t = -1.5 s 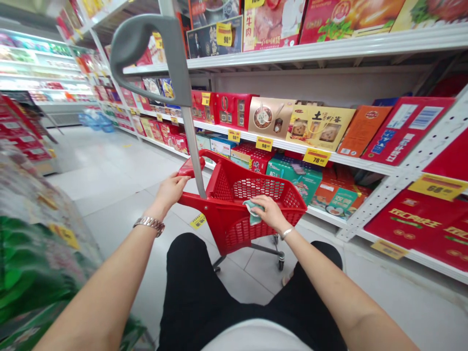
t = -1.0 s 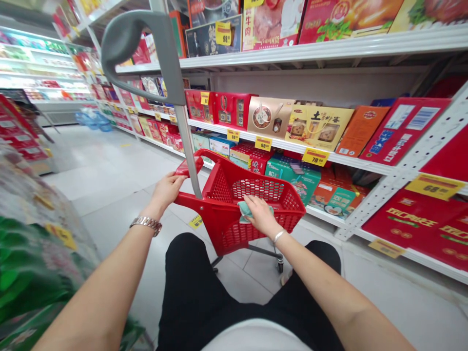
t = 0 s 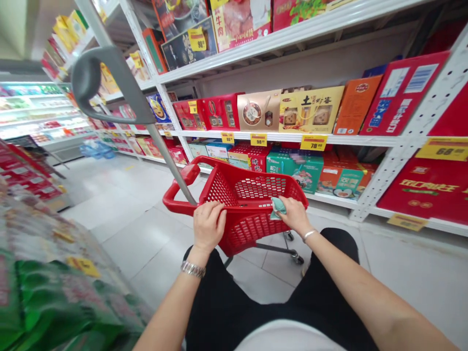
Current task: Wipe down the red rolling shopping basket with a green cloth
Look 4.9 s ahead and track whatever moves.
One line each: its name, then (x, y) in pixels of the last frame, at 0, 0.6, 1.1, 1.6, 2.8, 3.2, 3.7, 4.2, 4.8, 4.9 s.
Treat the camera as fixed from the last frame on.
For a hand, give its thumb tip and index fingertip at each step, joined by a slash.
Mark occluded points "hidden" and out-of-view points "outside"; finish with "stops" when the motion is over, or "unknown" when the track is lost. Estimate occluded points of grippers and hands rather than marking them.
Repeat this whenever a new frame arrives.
red rolling shopping basket: (245, 203) (227, 203) (220, 202) (226, 204) (239, 198) (235, 204) (233, 209) (235, 205) stops
green cloth: (277, 207) (249, 230) (254, 236) (249, 262) (250, 240) (262, 225) (264, 219) (259, 205) (244, 257) (249, 253)
left hand: (222, 211)/(224, 206) (208, 203)/(209, 201) (231, 211)/(224, 210) (214, 216)/(217, 211) (240, 224)/(236, 214) (236, 234)/(232, 223) (235, 246)/(232, 234) (238, 243)/(235, 231) stops
right hand: (276, 210)/(278, 200) (255, 238)/(248, 220) (257, 243)/(253, 229) (252, 266)/(244, 247) (256, 246)/(244, 235) (268, 226)/(260, 213) (270, 232)/(258, 215) (265, 214)/(253, 206) (253, 261)/(240, 252) (257, 258)/(243, 252)

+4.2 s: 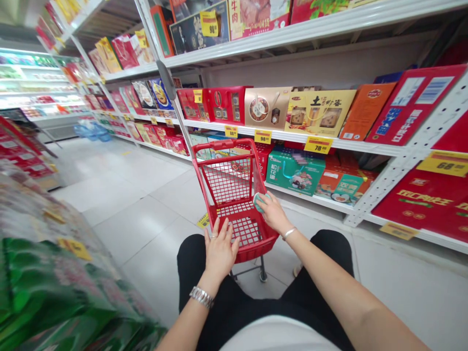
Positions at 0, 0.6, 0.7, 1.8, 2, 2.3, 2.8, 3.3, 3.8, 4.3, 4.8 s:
red rolling shopping basket: (235, 200) (237, 200) (237, 200) (246, 193) (252, 191) (260, 191) (262, 194) (258, 197) (258, 201) (258, 200) (254, 197)
green cloth: (260, 202) (241, 251) (246, 248) (240, 239) (239, 236) (244, 231) (285, 194) (259, 204) (264, 208) (272, 202) (266, 198)
left hand: (237, 237)/(233, 226) (232, 239)/(234, 225) (234, 238)/(234, 224) (207, 217)/(211, 206) (225, 215)/(223, 205) (236, 214)/(237, 210) (231, 213)/(234, 208) (228, 209)/(222, 204) (223, 212)/(221, 212) (226, 212)/(224, 213) (227, 212)/(226, 212)
right hand: (265, 211)/(253, 202) (250, 256)/(237, 246) (254, 254)/(241, 246) (249, 247)/(235, 241) (246, 242)/(235, 237) (250, 235)/(238, 230) (292, 199)/(281, 192) (269, 208)/(257, 200) (280, 211)/(264, 200) (285, 209)/(271, 194) (277, 202)/(263, 192)

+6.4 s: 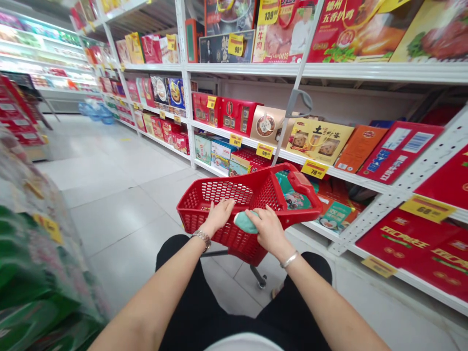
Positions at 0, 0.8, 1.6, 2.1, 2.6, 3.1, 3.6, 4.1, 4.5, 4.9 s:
red rolling shopping basket: (249, 210) (243, 213) (244, 201) (239, 204) (231, 204) (229, 204) (241, 204) (234, 206) (230, 204) (226, 205)
green cloth: (245, 222) (285, 220) (260, 222) (286, 200) (261, 207) (239, 223) (227, 230) (269, 217) (257, 216) (241, 242)
left hand: (230, 204)/(233, 204) (224, 205)/(231, 207) (257, 235)/(245, 210) (240, 232)/(232, 210) (197, 198)/(203, 196) (186, 188)/(192, 190) (203, 198)/(204, 198) (203, 199)/(205, 200) (194, 194)/(198, 192) (185, 196)/(192, 191)
right hand: (264, 226)/(248, 211) (294, 225)/(280, 208) (269, 232)/(257, 207) (290, 209)/(281, 190) (267, 216)/(258, 196) (257, 236)/(246, 208) (243, 237)/(227, 220) (284, 232)/(271, 207) (271, 229)/(257, 207) (259, 252)/(241, 226)

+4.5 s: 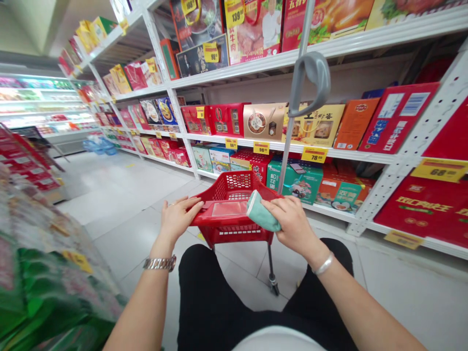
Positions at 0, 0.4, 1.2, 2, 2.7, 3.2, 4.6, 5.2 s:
red rolling shopping basket: (235, 207) (231, 208) (251, 209) (255, 205) (256, 210) (243, 200) (236, 209) (237, 214)
green cloth: (262, 213) (249, 241) (292, 220) (244, 228) (300, 203) (233, 227) (262, 203) (248, 217)
left hand: (199, 204)/(203, 202) (190, 208)/(197, 202) (268, 235)/(248, 211) (231, 218)/(234, 215) (231, 209)/(230, 207) (206, 205)/(215, 198) (211, 223)/(223, 223) (177, 212)/(187, 213)
right hand: (278, 222)/(260, 205) (268, 247)/(246, 226) (304, 234)/(287, 207) (242, 244)/(238, 220) (298, 206)/(295, 197) (236, 245)/(231, 231) (264, 201)/(261, 202) (245, 213)/(247, 215)

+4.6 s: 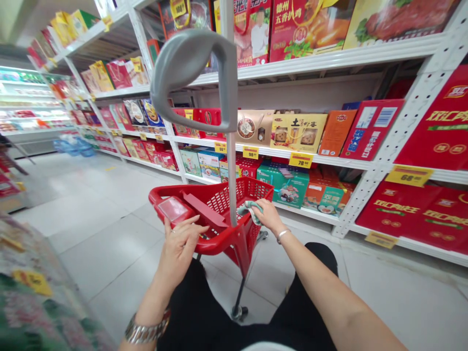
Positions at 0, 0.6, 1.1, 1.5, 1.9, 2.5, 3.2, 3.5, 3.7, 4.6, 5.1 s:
red rolling shopping basket: (223, 216) (224, 222) (239, 224) (247, 223) (240, 221) (232, 219) (227, 223) (220, 224) (221, 221) (221, 219) (226, 224)
green cloth: (251, 210) (236, 225) (262, 207) (237, 226) (224, 228) (240, 227) (278, 229) (263, 242) (227, 238) (250, 252) (224, 272)
left hand: (195, 233)/(208, 232) (157, 222)/(170, 223) (192, 223)/(201, 228) (185, 214)/(193, 217) (182, 227)/(185, 215) (220, 216)/(212, 211) (214, 215)/(204, 221) (197, 215)/(194, 222) (195, 215)/(193, 221) (213, 220)/(211, 225) (218, 235)/(220, 236)
right hand: (252, 207)/(250, 208) (233, 220)/(235, 222) (264, 197)/(262, 202) (235, 222)/(231, 221) (235, 234)/(222, 219) (247, 231)/(240, 218) (279, 233)/(276, 220) (268, 245)/(261, 230) (238, 244)/(229, 228) (262, 262)/(252, 242) (235, 285)/(226, 258)

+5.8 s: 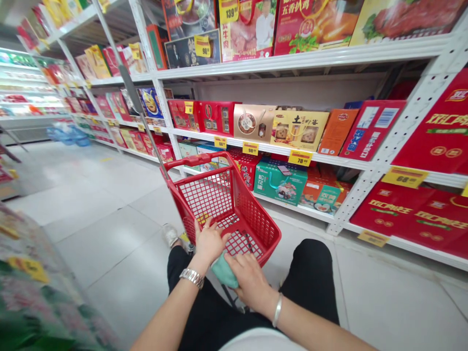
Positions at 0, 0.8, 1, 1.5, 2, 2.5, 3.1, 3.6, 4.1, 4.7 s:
green cloth: (224, 270) (243, 261) (232, 266) (233, 265) (244, 258) (232, 261) (221, 267) (246, 255) (221, 268) (244, 257)
left hand: (230, 233)/(226, 235) (218, 234)/(216, 233) (211, 236)/(211, 232) (222, 246)/(219, 241) (224, 243)/(223, 241) (211, 241)/(213, 239) (216, 240)/(218, 241) stops
right hand: (233, 282)/(224, 258) (250, 261)/(238, 249) (243, 267)/(230, 254) (247, 265)/(231, 252) (253, 261)/(238, 246) (250, 259)/(231, 248) (235, 268)/(218, 256) (261, 254)/(245, 243) (237, 267)/(219, 257) (255, 259)/(238, 246)

